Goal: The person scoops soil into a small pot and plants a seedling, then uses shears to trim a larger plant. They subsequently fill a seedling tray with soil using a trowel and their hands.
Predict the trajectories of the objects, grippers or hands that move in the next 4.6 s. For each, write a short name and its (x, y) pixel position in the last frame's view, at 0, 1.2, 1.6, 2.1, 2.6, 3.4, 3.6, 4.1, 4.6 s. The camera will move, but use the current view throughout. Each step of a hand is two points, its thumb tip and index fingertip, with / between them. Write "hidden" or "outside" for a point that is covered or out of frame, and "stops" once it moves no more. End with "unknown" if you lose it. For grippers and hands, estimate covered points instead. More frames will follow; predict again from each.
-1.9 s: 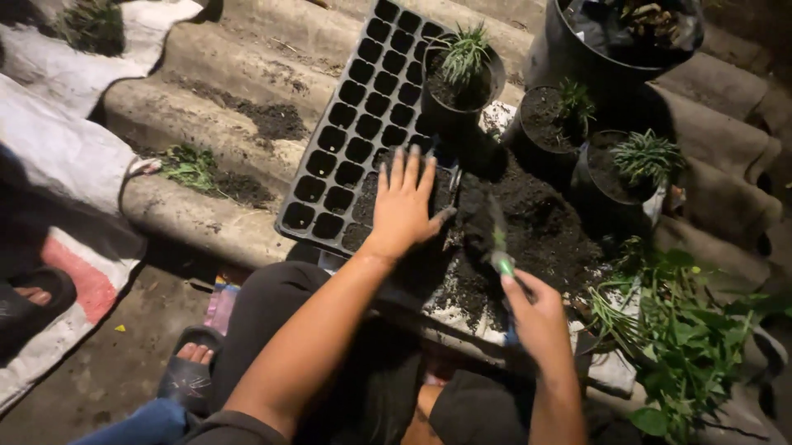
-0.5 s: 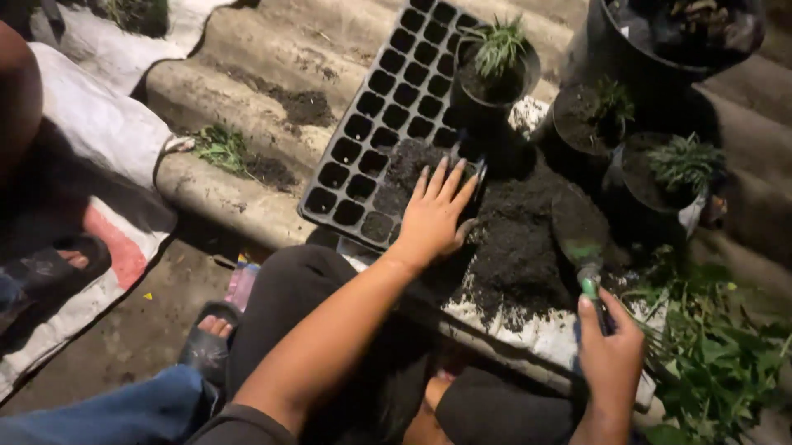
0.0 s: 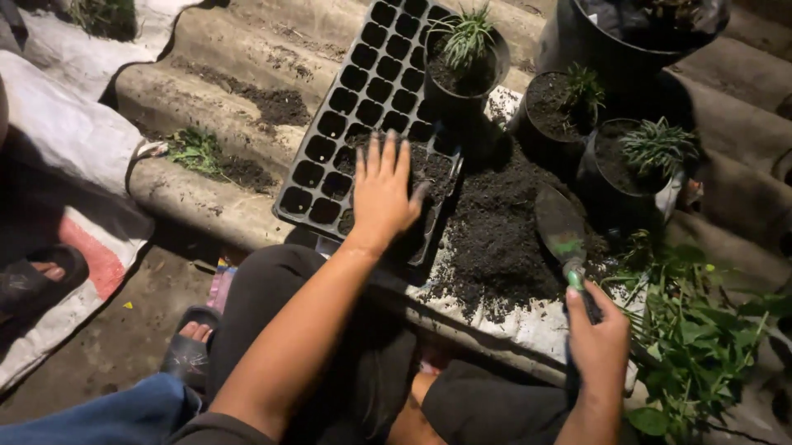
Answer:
green-handled garden trowel: (570, 258) (547, 279) (572, 279) (534, 262) (390, 217) (466, 202) (526, 243) (560, 259) (571, 267)
left hand: (424, 179)/(398, 140) (496, 274)/(511, 201) (513, 264)/(522, 207) (518, 227)/(511, 182) (359, 132)/(372, 106) (394, 180)/(380, 136) (392, 171)/(372, 133) (399, 158)/(381, 116) (394, 190)/(364, 145)
right hand: (572, 297)/(587, 284) (548, 299)/(549, 294) (574, 299)/(577, 294) (543, 286)/(533, 274) (381, 240)/(389, 230) (438, 253)/(467, 222) (504, 300)/(523, 258) (536, 313)/(557, 284) (549, 318)/(568, 289)

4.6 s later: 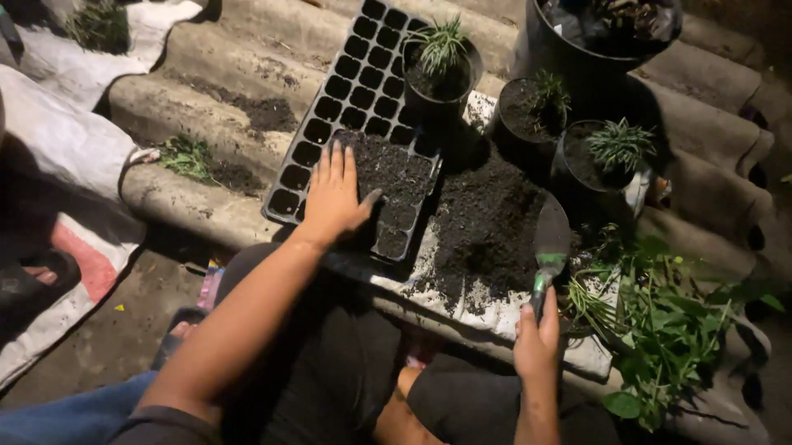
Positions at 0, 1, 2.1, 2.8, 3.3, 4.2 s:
green-handled garden trowel: (548, 263) (511, 283) (514, 270) (344, 205) (446, 217) (514, 256)
left hand: (377, 191)/(347, 148) (471, 262)/(465, 195) (370, 190)/(351, 142) (335, 159)/(337, 134) (365, 200)/(337, 155) (451, 210)/(419, 165)
right hand: (528, 312)/(546, 284) (510, 312)/(515, 300) (514, 299)/(519, 278) (325, 243)/(350, 217) (432, 267)/(447, 235) (508, 285)/(508, 270)

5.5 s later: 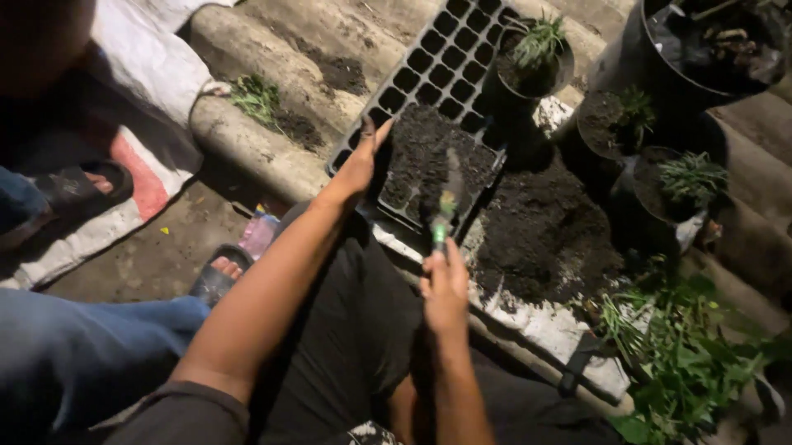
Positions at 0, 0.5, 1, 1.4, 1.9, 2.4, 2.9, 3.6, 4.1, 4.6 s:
green-handled garden trowel: (443, 218) (392, 191) (558, 262) (544, 284) (543, 280) (534, 280) (536, 285) stops
left hand: (368, 117)/(395, 116) (381, 130)/(395, 119) (404, 202)/(391, 150) (407, 200)/(394, 150) (415, 208)/(402, 154) (472, 218)/(484, 165) (477, 202)/(470, 147) (475, 183)/(452, 137) (439, 161)/(408, 118) (488, 214)/(492, 165)
right hand: (440, 255)/(448, 238) (360, 238)/(390, 211) (540, 301)/(555, 282) (541, 317)/(540, 299) (546, 306)/(544, 295) (537, 308)/(535, 296) (535, 312)/(533, 298) stops

